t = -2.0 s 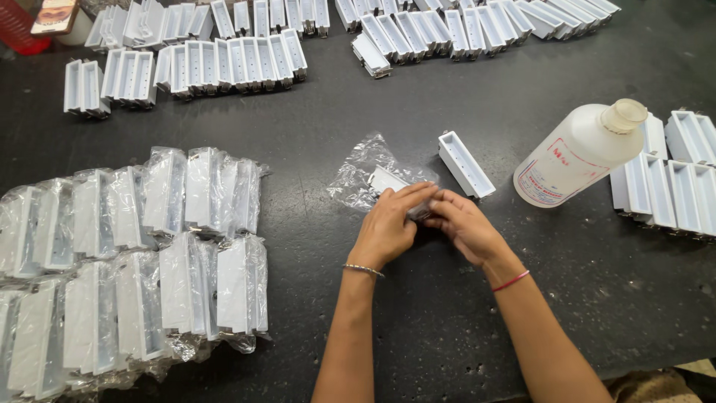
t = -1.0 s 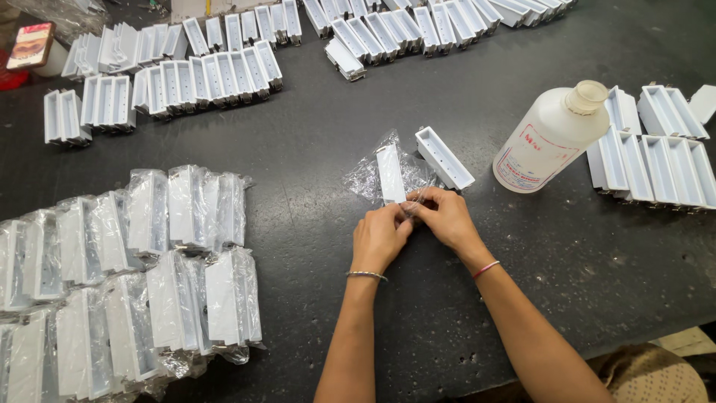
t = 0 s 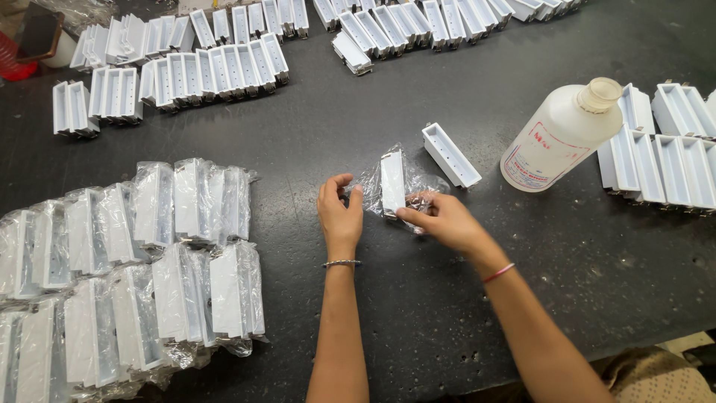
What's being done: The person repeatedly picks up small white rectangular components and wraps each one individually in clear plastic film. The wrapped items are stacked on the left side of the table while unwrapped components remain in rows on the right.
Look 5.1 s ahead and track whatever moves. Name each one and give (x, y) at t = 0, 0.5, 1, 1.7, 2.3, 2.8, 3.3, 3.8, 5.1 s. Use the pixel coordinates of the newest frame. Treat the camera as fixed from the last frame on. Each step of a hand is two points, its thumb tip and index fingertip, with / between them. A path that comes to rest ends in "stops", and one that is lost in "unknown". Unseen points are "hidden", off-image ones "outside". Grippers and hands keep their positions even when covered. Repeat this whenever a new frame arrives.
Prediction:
white rectangular component in clear plastic film: (393, 185) (381, 185) (351, 172) (410, 184) (415, 199) (408, 212) (411, 211) (408, 219) (409, 223)
left hand: (359, 188)/(349, 179) (378, 188)/(366, 179) (361, 179)/(355, 169) (402, 195)/(382, 167) (371, 194)/(351, 172) (380, 180)/(373, 178) (399, 196)/(404, 173) (413, 196)/(382, 165) (420, 212)/(416, 186)
right hand: (404, 215)/(408, 205) (403, 209)/(401, 201) (424, 186)/(441, 152) (437, 178)/(431, 167) (437, 178)/(424, 167) (423, 188)/(412, 177) (426, 186)/(416, 173) (424, 196)/(408, 185) (455, 180)/(449, 172)

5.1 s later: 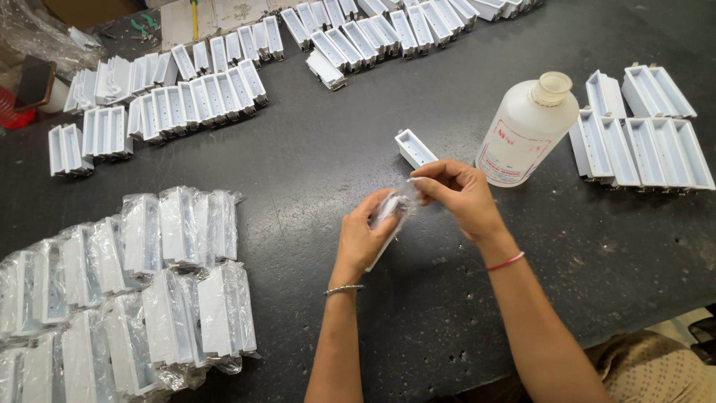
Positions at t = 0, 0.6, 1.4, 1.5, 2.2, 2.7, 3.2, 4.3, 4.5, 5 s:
white rectangular component in clear plastic film: (385, 226) (379, 230) (395, 236) (395, 236) (398, 234) (376, 225) (373, 227) (246, 222) (241, 222) (254, 218)
left hand: (395, 215)/(390, 190) (392, 215)/(384, 198) (403, 215)/(409, 193) (404, 216)/(406, 195) (410, 210)/(395, 189) (379, 201)/(368, 185) (371, 198)/(356, 172) (255, 190)/(255, 185) (252, 194)/(248, 186) (367, 272)/(339, 243)
right hand: (423, 180)/(417, 173) (406, 205)/(394, 189) (412, 186)/(406, 183) (412, 185)/(404, 184) (410, 195)/(410, 190) (386, 191)/(383, 188) (383, 214)/(378, 185) (403, 211)/(397, 205) (414, 198)/(409, 192) (420, 194)/(416, 189)

